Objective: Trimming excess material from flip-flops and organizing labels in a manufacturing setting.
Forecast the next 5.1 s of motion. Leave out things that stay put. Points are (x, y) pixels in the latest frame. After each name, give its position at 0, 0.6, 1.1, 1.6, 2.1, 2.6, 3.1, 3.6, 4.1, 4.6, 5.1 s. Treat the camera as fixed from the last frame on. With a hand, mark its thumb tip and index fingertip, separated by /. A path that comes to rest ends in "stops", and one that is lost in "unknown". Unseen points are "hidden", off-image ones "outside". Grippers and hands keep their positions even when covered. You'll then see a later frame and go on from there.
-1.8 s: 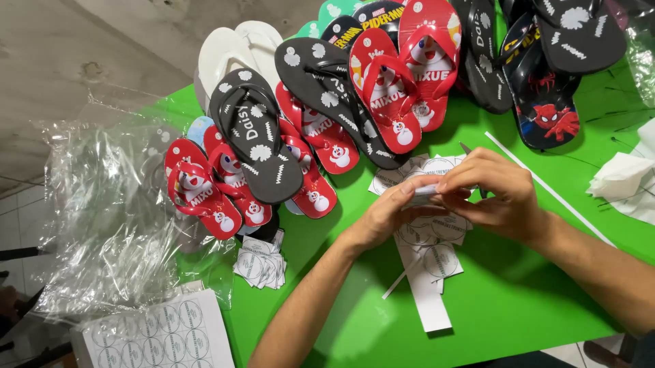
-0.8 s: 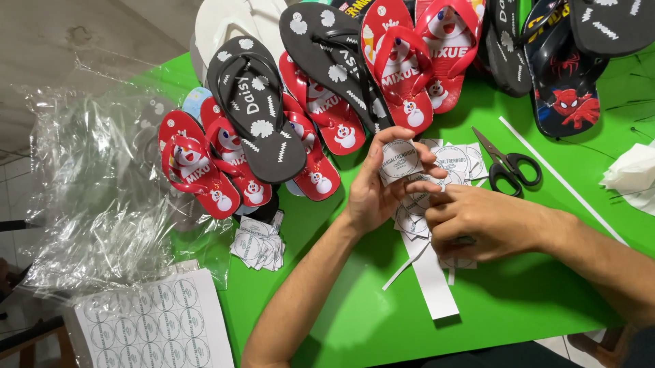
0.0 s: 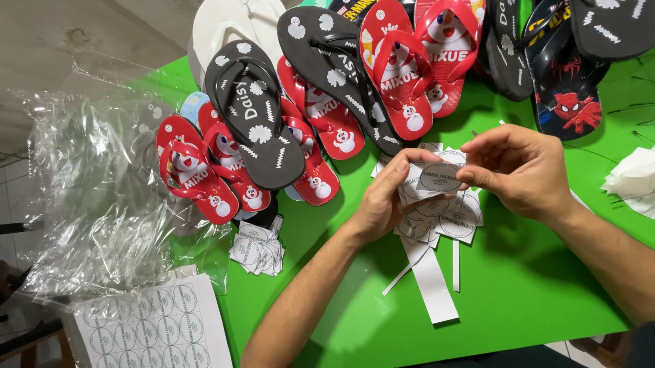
stack of cut paper labels: (414, 182) (394, 164) (391, 177) (422, 190) (428, 199) (384, 172) (398, 175) (428, 185) (387, 175) (391, 174) (395, 177)
left hand: (408, 161)/(435, 162) (392, 170)/(408, 156) (384, 155)/(405, 149) (421, 167)/(451, 151) (424, 174)/(449, 158) (368, 155)/(399, 136) (390, 156)/(416, 145) (439, 187)/(457, 164) (391, 160)/(401, 159) (375, 155)/(401, 160) (372, 160)/(400, 157)
right hand: (459, 179)/(466, 153) (443, 198)/(439, 183) (437, 213)/(436, 193) (446, 195)/(451, 192) (430, 217)/(432, 198) (436, 187)/(436, 154) (451, 201)/(456, 198) (440, 185)/(452, 177) (433, 216)/(424, 181) (438, 210)/(441, 206) (457, 201)/(431, 173)

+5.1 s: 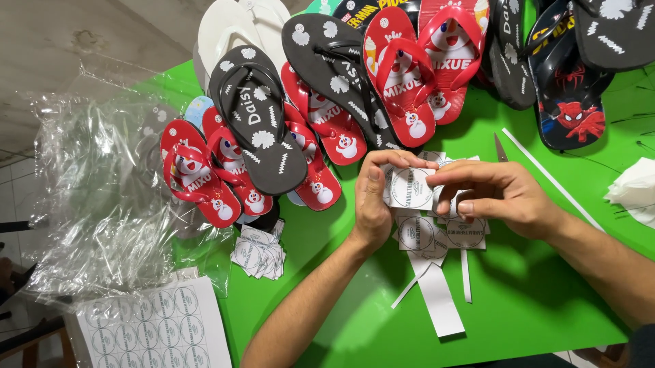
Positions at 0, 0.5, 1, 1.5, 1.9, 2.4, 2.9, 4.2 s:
stack of cut paper labels: (397, 187) (382, 175) (393, 183) (407, 188) (435, 197) (438, 193) (398, 189) hidden
left hand: (374, 170)/(403, 167) (381, 169)/(389, 148) (386, 166)/(408, 162) (404, 170)/(422, 175) (445, 198)/(468, 174) (435, 194)/(454, 162) (400, 174)/(408, 181) (437, 193)/(469, 187)
right hand: (459, 211)/(434, 182) (443, 210)/(435, 197) (427, 246)/(415, 215) (442, 226)/(436, 222) (448, 206)/(456, 198) (434, 217)/(437, 203) (443, 204)/(444, 187) (454, 220)/(466, 209)

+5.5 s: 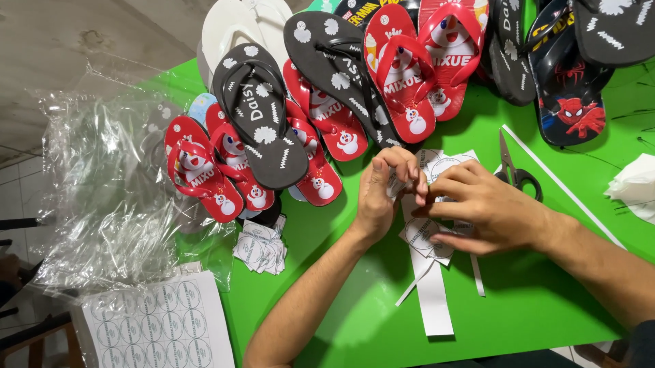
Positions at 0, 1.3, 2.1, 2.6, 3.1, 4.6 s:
stack of cut paper labels: (395, 182) (418, 187) (429, 201) (397, 180) (396, 180) (404, 183)
square paper label with round logo: (422, 235) (427, 209) hidden hidden hidden hidden
square paper label with round logo: hidden (444, 249) (444, 249) (444, 249) (448, 254) (474, 218)
left hand: (378, 160)/(402, 180) (419, 166)/(438, 183) (420, 174)/(448, 158) (372, 162)/(415, 148) (370, 156)/(413, 149) (389, 166)/(408, 171)
right hand: (434, 239)/(429, 217) (446, 209)/(450, 207) (432, 209)/(431, 189) (442, 250)/(441, 233) (445, 241)/(447, 237) (467, 222)/(455, 216)

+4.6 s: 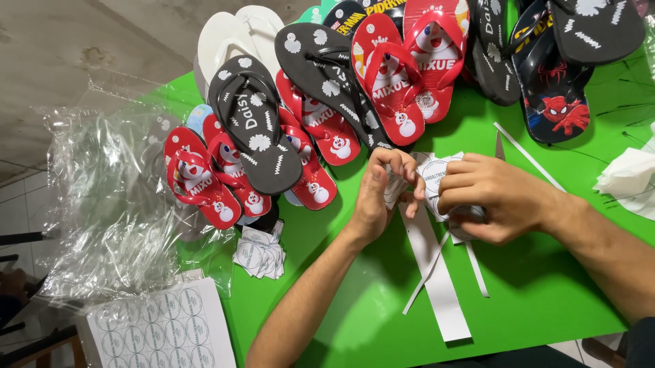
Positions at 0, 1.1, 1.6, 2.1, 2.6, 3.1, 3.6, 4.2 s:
stack of cut paper labels: (394, 185) (395, 188) (399, 177) (386, 183) (391, 183) (424, 188) (386, 179) (391, 182)
square paper label with round logo: (466, 217) (432, 194) hidden hidden hidden hidden hidden hidden
square paper label with round logo: hidden hidden hidden (445, 183) (461, 193) hidden hidden hidden
left hand: (378, 169)/(399, 173) (391, 167)/(408, 170) (407, 171)/(418, 159) (381, 164)/(403, 164) (386, 163)/(409, 167) (422, 190)/(449, 162) (394, 169)/(406, 169) (396, 171)/(414, 173)
right hand: (459, 221)/(447, 216) (451, 186)/(461, 179) (440, 192)/(439, 184) (438, 194)/(436, 170) (465, 179)/(470, 175) (430, 197)/(430, 187) (442, 191)/(438, 171) (443, 189)/(438, 168)

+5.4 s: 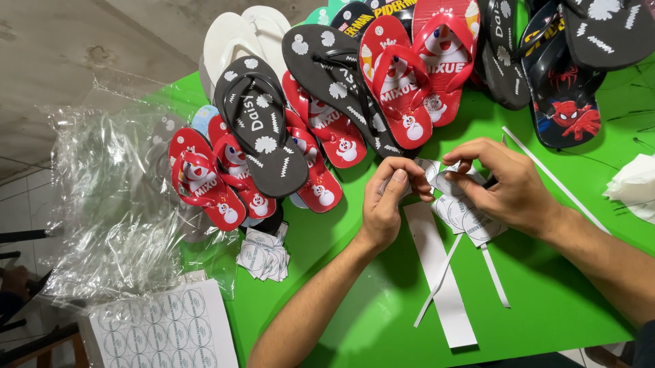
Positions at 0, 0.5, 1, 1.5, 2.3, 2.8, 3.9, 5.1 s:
stack of cut paper labels: (397, 185) (417, 193) (424, 197) (430, 200) (398, 185) (399, 186) (431, 206) (403, 185)
square paper label with round logo: (450, 182) (435, 209) hidden hidden hidden hidden hidden hidden
left hand: (402, 172)/(419, 174) (417, 178)/(436, 178) (432, 187)/(462, 186) (430, 186)/(447, 167) (409, 172)/(417, 158) (409, 173)/(419, 161) (434, 186)/(454, 189) (411, 181)/(421, 161)
right hand: (451, 177)/(449, 160) (449, 215)/(455, 200) (445, 206)/(440, 188) (429, 215)/(436, 205) (444, 188)/(454, 159) (443, 187)/(450, 150) (448, 214)/(450, 207) (459, 208)/(451, 188)

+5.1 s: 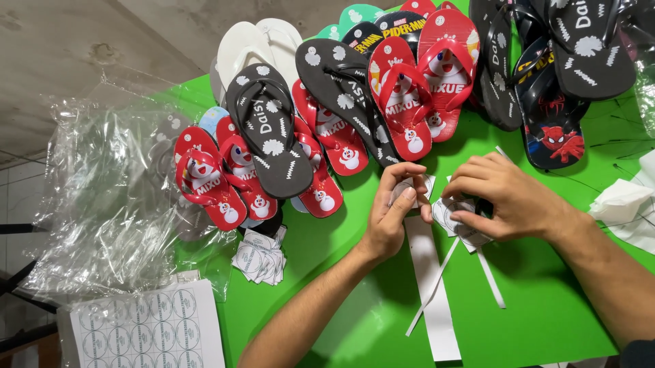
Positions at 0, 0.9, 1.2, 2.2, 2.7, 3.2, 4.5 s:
stack of cut paper labels: (403, 193) (405, 193) (408, 194) (407, 197) (396, 195) (397, 195) (373, 192)
square paper label with round logo: hidden (452, 192) (458, 191) (422, 198) hidden hidden hidden
left hand: (411, 190)/(422, 172) (409, 187)/(423, 180) (412, 186)/(427, 179) (412, 194)/(426, 169) (410, 195)/(418, 174) (414, 198)/(413, 190) (376, 182)/(386, 177)
right hand: (454, 219)/(447, 200) (458, 187)/(465, 170) (465, 182)/(473, 164) (453, 187)/(451, 185) (437, 235)/(435, 218) (440, 224)/(438, 222) (428, 215)/(430, 198)

